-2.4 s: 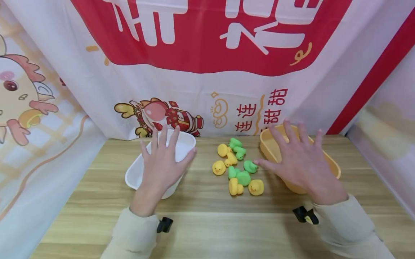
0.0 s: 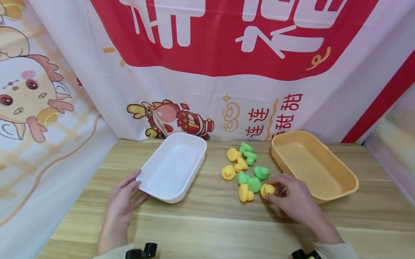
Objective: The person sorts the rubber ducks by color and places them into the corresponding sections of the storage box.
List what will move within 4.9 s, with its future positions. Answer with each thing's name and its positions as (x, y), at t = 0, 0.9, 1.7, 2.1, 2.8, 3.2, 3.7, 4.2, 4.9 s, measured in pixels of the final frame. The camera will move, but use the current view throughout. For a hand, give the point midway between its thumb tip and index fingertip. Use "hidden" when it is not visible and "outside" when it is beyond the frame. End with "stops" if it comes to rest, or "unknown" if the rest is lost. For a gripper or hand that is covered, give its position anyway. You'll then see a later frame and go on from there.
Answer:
yellow rubber duck: (267, 191) (222, 170) (161, 178) (153, 184) stops
right hand: (261, 190) (217, 169) (156, 177) (148, 183) (159, 172) (191, 164) (233, 172) (244, 186) (235, 193)

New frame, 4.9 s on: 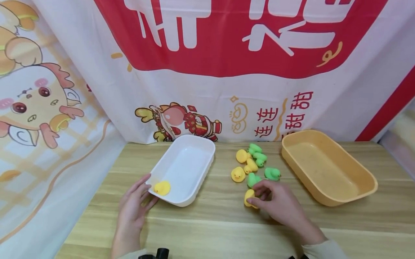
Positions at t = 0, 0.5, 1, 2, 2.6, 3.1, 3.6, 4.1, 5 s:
yellow rubber duck: (251, 199) (248, 197) (246, 197) (217, 173) (201, 168) (178, 180) (176, 190) stops
right hand: (246, 196) (243, 195) (243, 196) (217, 170) (200, 164) (175, 178) (172, 189) (172, 189) (170, 172)

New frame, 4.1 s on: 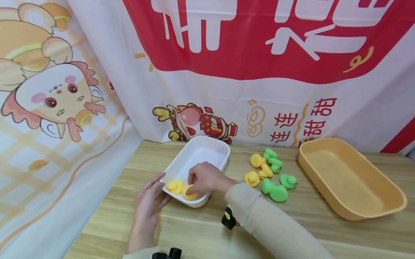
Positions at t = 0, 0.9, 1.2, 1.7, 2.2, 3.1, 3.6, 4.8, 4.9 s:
yellow rubber duck: (252, 179) (252, 179) (252, 179) (252, 179) (253, 178) (249, 172) (248, 175) (217, 165) (208, 168)
right hand: (186, 189) (185, 172) (202, 152) (239, 160) (244, 177) (243, 171) (244, 171) (212, 163) (203, 166)

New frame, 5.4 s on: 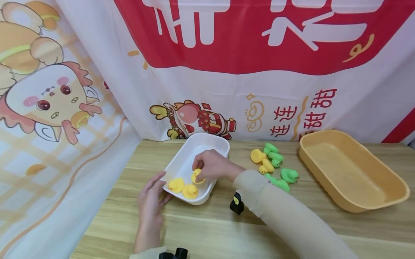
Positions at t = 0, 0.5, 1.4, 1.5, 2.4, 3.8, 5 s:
right hand: (191, 176) (191, 180) (194, 180) (194, 180) (211, 158) (258, 161) (261, 163)

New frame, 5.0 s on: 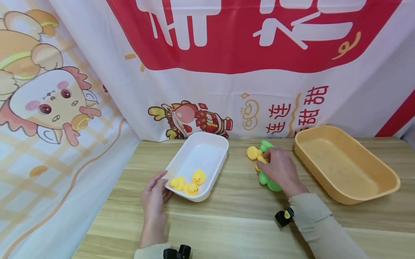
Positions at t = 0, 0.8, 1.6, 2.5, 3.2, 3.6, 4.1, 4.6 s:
yellow rubber duck: (261, 163) (259, 163) (258, 163) (245, 165) (230, 171) (220, 169) (215, 169) (215, 168)
right hand: (257, 160) (256, 160) (254, 159) (242, 160) (226, 165) (215, 162) (207, 170) (207, 169)

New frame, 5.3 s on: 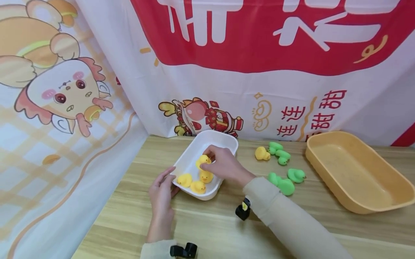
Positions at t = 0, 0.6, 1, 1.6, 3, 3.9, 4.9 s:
right hand: (199, 162) (193, 164) (193, 163) (199, 146) (267, 153) (260, 151) (258, 159)

